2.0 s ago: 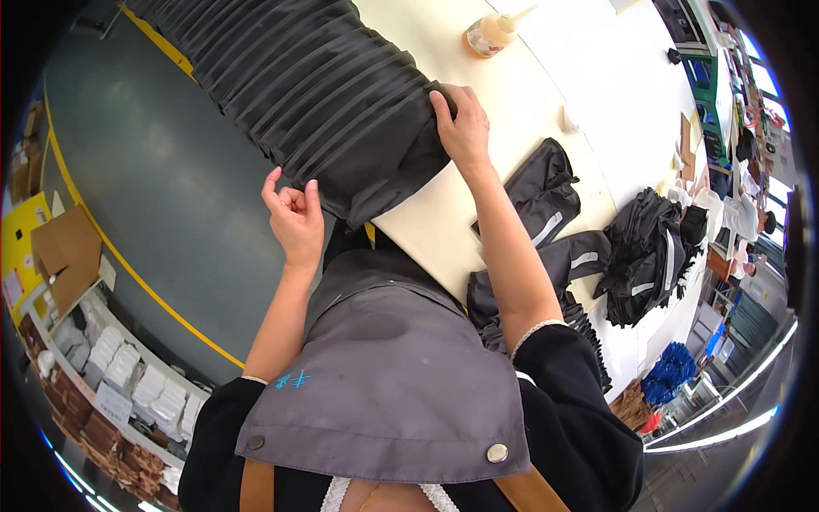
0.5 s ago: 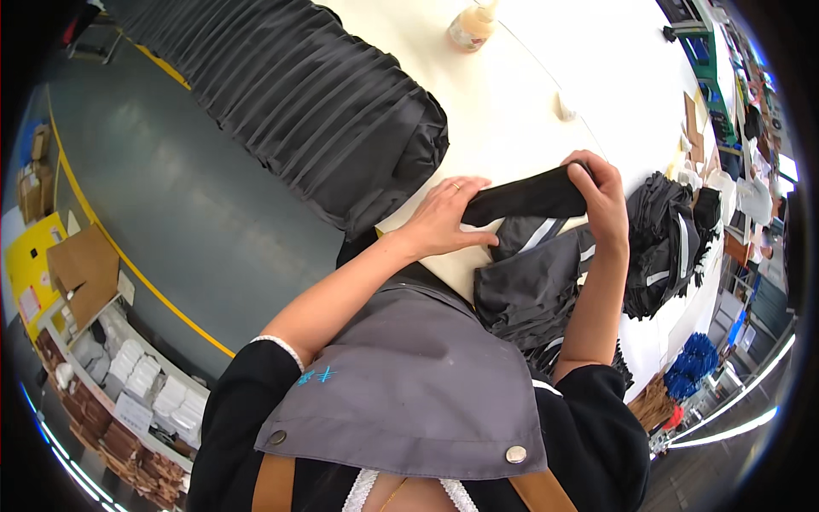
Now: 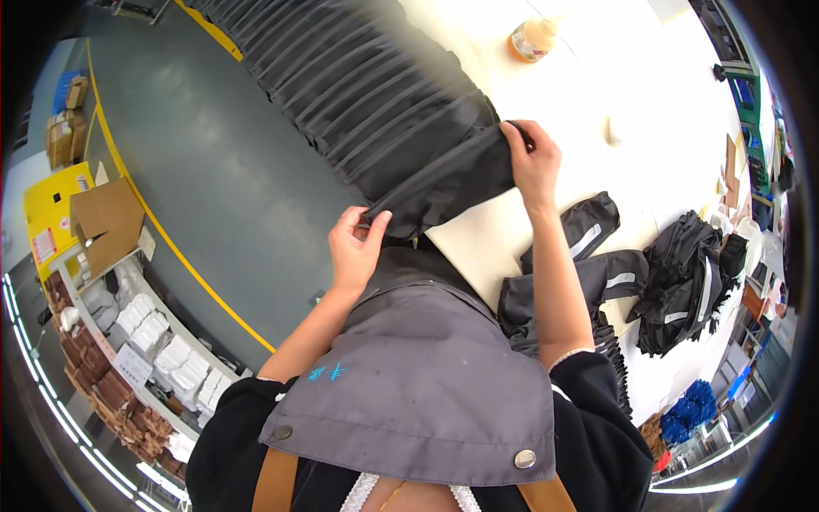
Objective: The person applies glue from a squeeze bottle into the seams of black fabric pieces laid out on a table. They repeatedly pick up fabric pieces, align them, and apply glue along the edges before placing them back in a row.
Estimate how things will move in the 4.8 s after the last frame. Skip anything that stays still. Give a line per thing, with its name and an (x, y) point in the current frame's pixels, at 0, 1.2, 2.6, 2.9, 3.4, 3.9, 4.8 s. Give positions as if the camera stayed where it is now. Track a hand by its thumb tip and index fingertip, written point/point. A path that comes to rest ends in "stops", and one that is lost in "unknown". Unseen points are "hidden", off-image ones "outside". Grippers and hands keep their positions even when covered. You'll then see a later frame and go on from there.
black fabric piece with reflective stripe: (584, 230) (586, 270) (463, 190) (463, 190) (463, 190) hidden hidden
black fabric piece: (520, 305) (520, 305) (548, 292) (547, 274) (550, 282) (461, 198) (479, 212)
black fabric piece: hidden hidden hidden hidden hidden (526, 313) (549, 302)
left hand: (389, 216)/(379, 214) (562, 281)/(588, 212) (409, 230)/(402, 205) (475, 269)/(472, 254) (496, 286)/(488, 276) (399, 222)/(377, 211) (407, 228)/(365, 204)
right hand: (508, 126)/(513, 126) (619, 310)/(604, 306) (604, 271)/(610, 274) (600, 251)/(607, 246) (602, 233)/(599, 224) (517, 138)/(522, 139) (590, 247)/(600, 245)

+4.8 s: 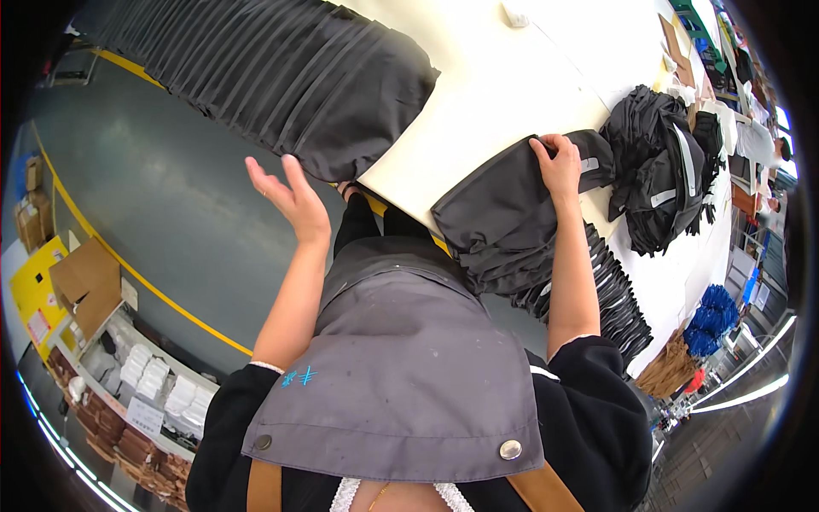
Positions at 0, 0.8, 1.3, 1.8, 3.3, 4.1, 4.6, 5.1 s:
black fabric piece: (499, 205) (383, 128) (389, 124) (389, 124) hidden hidden hidden hidden
black fabric piece with reflective stripe: (590, 160) (590, 160) (590, 160) (565, 154) (402, 137) (402, 137) hidden hidden
black fabric piece: hidden (496, 230) (496, 230) (496, 230) (496, 230) (513, 216) (407, 137) (422, 145)
left hand: (299, 154)/(262, 151) (340, 173)/(331, 186) (314, 173)/(305, 182) (425, 198)/(411, 181) (348, 173)/(331, 156) (471, 240)/(461, 204) (359, 184)/(341, 183) (381, 201)/(362, 188)
right hand: (534, 140)/(546, 138) (425, 48)/(436, 47) (501, 89)/(524, 73) (615, 144)/(630, 137) (486, 71)/(497, 69) (552, 177)/(545, 177) (440, 71)/(449, 63) (558, 168)/(567, 175)

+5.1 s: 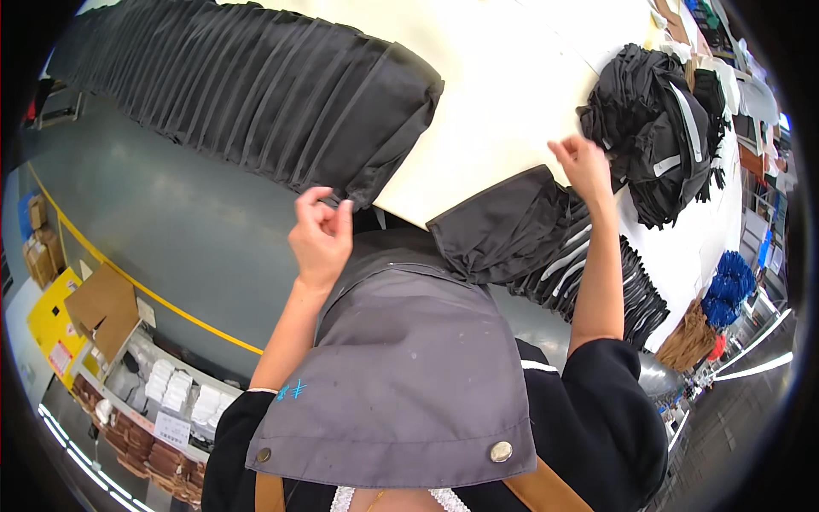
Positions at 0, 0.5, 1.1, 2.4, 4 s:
black fabric piece: (499, 223) (504, 205) (396, 149) hidden hidden
black fabric piece: hidden hidden (488, 244) (405, 156) hidden
black fabric piece: hidden hidden hidden (481, 251) (429, 157)
left hand: (354, 201)/(332, 191) (446, 220)/(430, 213) (343, 185)/(324, 161) (357, 199)/(339, 188) (386, 218)/(371, 192)
right hand: (547, 143)/(559, 148) (545, 138)/(548, 131) (444, 70)/(456, 54) (422, 67)/(440, 52) outside/(399, 0)

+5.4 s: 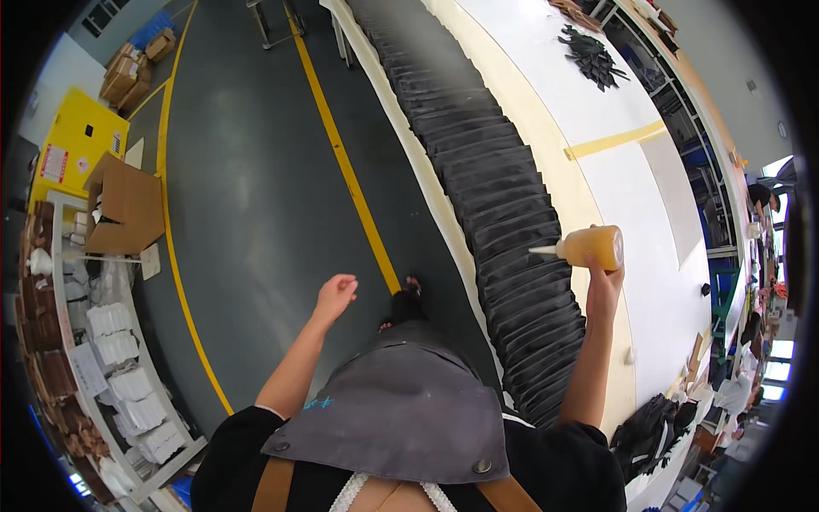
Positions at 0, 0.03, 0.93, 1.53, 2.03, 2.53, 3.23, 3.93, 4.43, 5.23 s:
glue squeeze bottle: (590, 247) (587, 241) (544, 169) (547, 172) (544, 170) (537, 171) (505, 174) (546, 191) (551, 171) (515, 180)
left hand: (352, 288)/(351, 284) (360, 276)/(361, 272) (425, 153)/(419, 163) (417, 154)/(416, 162) (417, 154)/(414, 162) (417, 153)/(416, 160) (419, 152)/(418, 160) (420, 165)/(416, 169) (425, 160)/(421, 168) (425, 160)/(422, 167)
right hand: (590, 253)/(602, 232) (588, 243)/(598, 222) (549, 168)/(552, 169) (554, 166)/(552, 174) (552, 164)/(551, 172) (545, 164)/(544, 173) (512, 166)/(513, 174) (562, 189)/(545, 181) (561, 164)/(561, 172) (523, 172)/(524, 179)

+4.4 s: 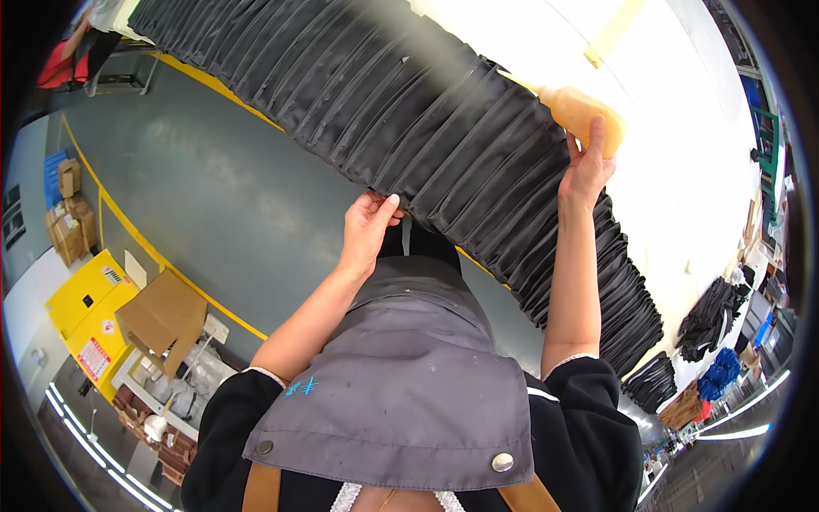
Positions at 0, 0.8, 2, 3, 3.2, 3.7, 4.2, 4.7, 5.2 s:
glue squeeze bottle: (584, 119) (534, 157) (588, 142) (514, 202) (572, 190) (612, 151) (597, 162) (567, 185) (560, 208)
left hand: (396, 195)/(396, 197) (395, 194)/(397, 195) (415, 212)/(406, 207) (416, 213)/(409, 202) (416, 221)/(408, 202) (431, 219)/(423, 213) (430, 218)/(421, 218) (431, 216)/(423, 218) (425, 232)/(415, 228)
right hand: (601, 118)/(597, 111) (547, 154)/(546, 146) (607, 140)/(602, 133) (535, 197)/(528, 185) (596, 186)/(560, 169) (630, 154)/(624, 146) (616, 160)/(609, 151) (585, 184)/(579, 171) (590, 210)/(560, 192)

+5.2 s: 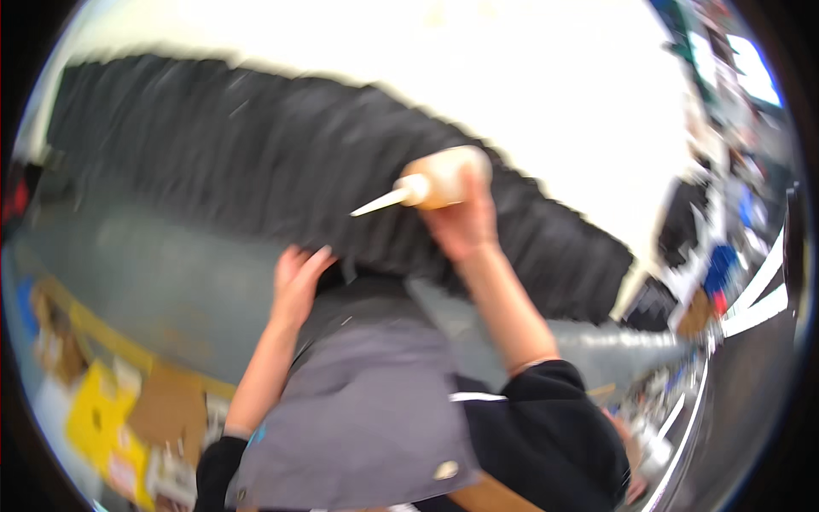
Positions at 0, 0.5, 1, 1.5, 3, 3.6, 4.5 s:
glue squeeze bottle: (443, 179) (502, 143) (496, 119) (482, 135) (519, 134) (495, 155) (499, 189)
left hand: (320, 254)/(314, 253) (339, 256)/(337, 252) (341, 251)/(340, 245) (342, 249)/(342, 247) (354, 253)/(338, 248) (352, 256)/(345, 251) (361, 262)/(343, 254)
right hand: (473, 168)/(439, 163) (532, 142)/(513, 131) (517, 115)/(507, 109) (498, 127)/(492, 121) (536, 133)/(530, 125) (512, 148)/(505, 140) (525, 180)/(493, 170)

